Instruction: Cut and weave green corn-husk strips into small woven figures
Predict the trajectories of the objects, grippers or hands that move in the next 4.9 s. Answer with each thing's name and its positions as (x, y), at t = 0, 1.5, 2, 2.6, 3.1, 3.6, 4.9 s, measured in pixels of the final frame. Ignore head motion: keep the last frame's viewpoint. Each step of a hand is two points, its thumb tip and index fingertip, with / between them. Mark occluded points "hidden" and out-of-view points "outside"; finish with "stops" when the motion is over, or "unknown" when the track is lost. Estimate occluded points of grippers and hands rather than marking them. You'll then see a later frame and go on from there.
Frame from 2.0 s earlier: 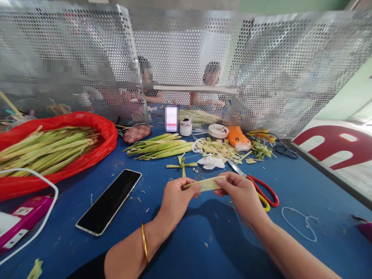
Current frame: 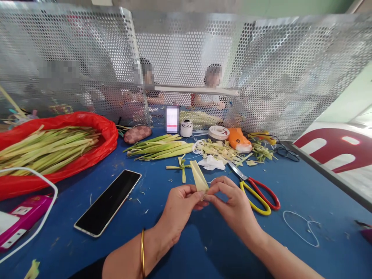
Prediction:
right hand: (207, 193)/(210, 198) (212, 193)/(204, 197) (208, 193)/(209, 198) (209, 191)/(214, 186) (210, 195)/(202, 196) (210, 192)/(206, 196) (210, 193)/(203, 198)

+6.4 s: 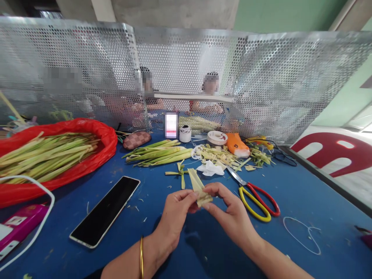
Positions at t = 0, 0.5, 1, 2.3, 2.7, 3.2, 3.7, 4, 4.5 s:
pale green corn-husk strip: (198, 187) (200, 188) (194, 192) (194, 197) (192, 194) (190, 190) (193, 192) (194, 192) (192, 195)
left hand: (200, 192)/(203, 200) (201, 192)/(204, 197) (196, 186)/(201, 190) (192, 189)/(198, 194) (192, 189)/(196, 188) (194, 192)/(200, 189) (197, 193)/(203, 189) (196, 194)/(204, 190) (207, 200)/(204, 193)
right hand: (206, 201)/(205, 195) (204, 197)/(208, 197) (208, 196)/(207, 200) (214, 198)/(213, 203) (209, 207)/(207, 212) (208, 205)/(207, 209) (213, 197)/(214, 202) (212, 193)/(214, 199) (210, 195)/(213, 196)

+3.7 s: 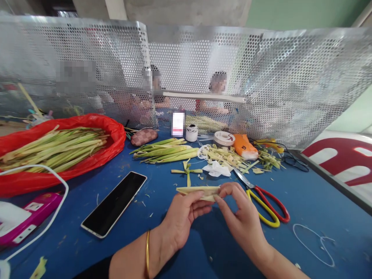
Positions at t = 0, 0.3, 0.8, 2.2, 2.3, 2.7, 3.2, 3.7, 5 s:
left hand: (204, 192)/(210, 188) (202, 193)/(211, 190) (214, 200)/(211, 193) (207, 194)/(210, 196) (203, 190)/(209, 196) (210, 192)/(209, 197) (210, 191)/(211, 193) (206, 186)/(203, 191) (211, 196)/(210, 201)
right hand: (220, 197)/(222, 202) (219, 192)/(221, 199) (217, 195)/(220, 196) (217, 200)/(210, 205) (217, 200)/(210, 204) (216, 203)/(208, 203) (209, 196)/(211, 211) (207, 203)/(214, 221) (213, 207)/(208, 207)

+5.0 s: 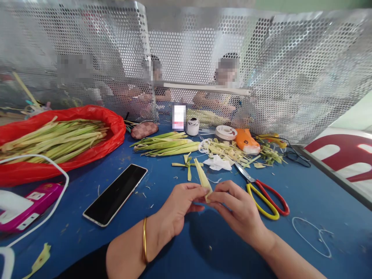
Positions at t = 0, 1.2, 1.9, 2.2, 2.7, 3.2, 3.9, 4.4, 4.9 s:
pale green corn-husk strip: (204, 181) (204, 194) (195, 172) (200, 158) (206, 146) (207, 148) (209, 150) (201, 180) (202, 200)
scissors with red and yellow handles: (257, 188) (257, 188) (253, 183) (264, 173) (254, 169) (250, 171) (244, 169) (248, 182) (250, 184)
left hand: (211, 189)/(210, 193) (215, 201)/(216, 203) (207, 171)/(204, 171) (213, 155)/(211, 157) (218, 143)/(217, 144) (220, 146)/(219, 147) (221, 147)/(221, 148) (214, 183)/(216, 187) (214, 210)/(213, 215)
right hand: (213, 200)/(208, 199) (219, 208)/(220, 214) (258, 191)/(253, 178) (256, 176)/(254, 177) (251, 172)/(239, 166) (245, 169)/(237, 171) (239, 164)/(235, 170) (247, 184)/(248, 182) (220, 214)/(215, 213)

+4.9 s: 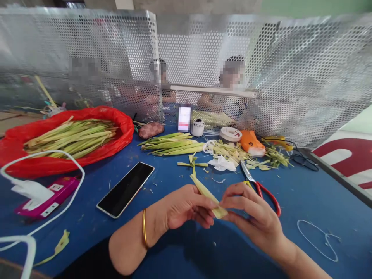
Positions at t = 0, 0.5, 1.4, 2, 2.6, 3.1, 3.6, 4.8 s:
pale green corn-husk strip: (208, 196) (213, 191) (211, 183) (213, 183) (210, 183) stops
left hand: (218, 206)/(217, 211) (222, 203)/(218, 204) (220, 200)/(219, 200) (224, 201)/(217, 201) (221, 200)/(215, 200) (219, 199)/(217, 201) (219, 199)/(216, 201) (218, 196)/(216, 197)
right hand: (224, 210)/(220, 208) (227, 206)/(217, 212) (218, 201)/(223, 203) (219, 199)/(224, 196) (225, 201)/(216, 203) (224, 199)/(218, 202) (223, 197)/(221, 204) (224, 200)/(216, 201)

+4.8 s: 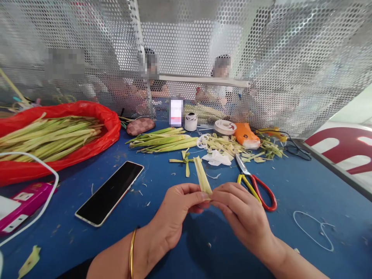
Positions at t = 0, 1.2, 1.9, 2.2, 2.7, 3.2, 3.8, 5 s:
pale green corn-husk strip: (203, 178) (210, 183) (204, 181) (203, 179) (202, 181) (205, 185) (205, 182) (203, 181)
left hand: (212, 195)/(209, 196) (220, 205)/(217, 204) (212, 196)/(207, 203) (211, 194)/(209, 205) (212, 196)/(211, 204) (213, 198)/(212, 203) (213, 194)/(210, 200) (213, 194)/(211, 196)
right hand: (219, 199)/(209, 201) (216, 194)/(216, 185) (215, 197)/(215, 204) (214, 196)/(215, 202) (213, 195)/(215, 197) (217, 196)/(213, 201) (212, 197)/(213, 203) (215, 196)/(211, 198)

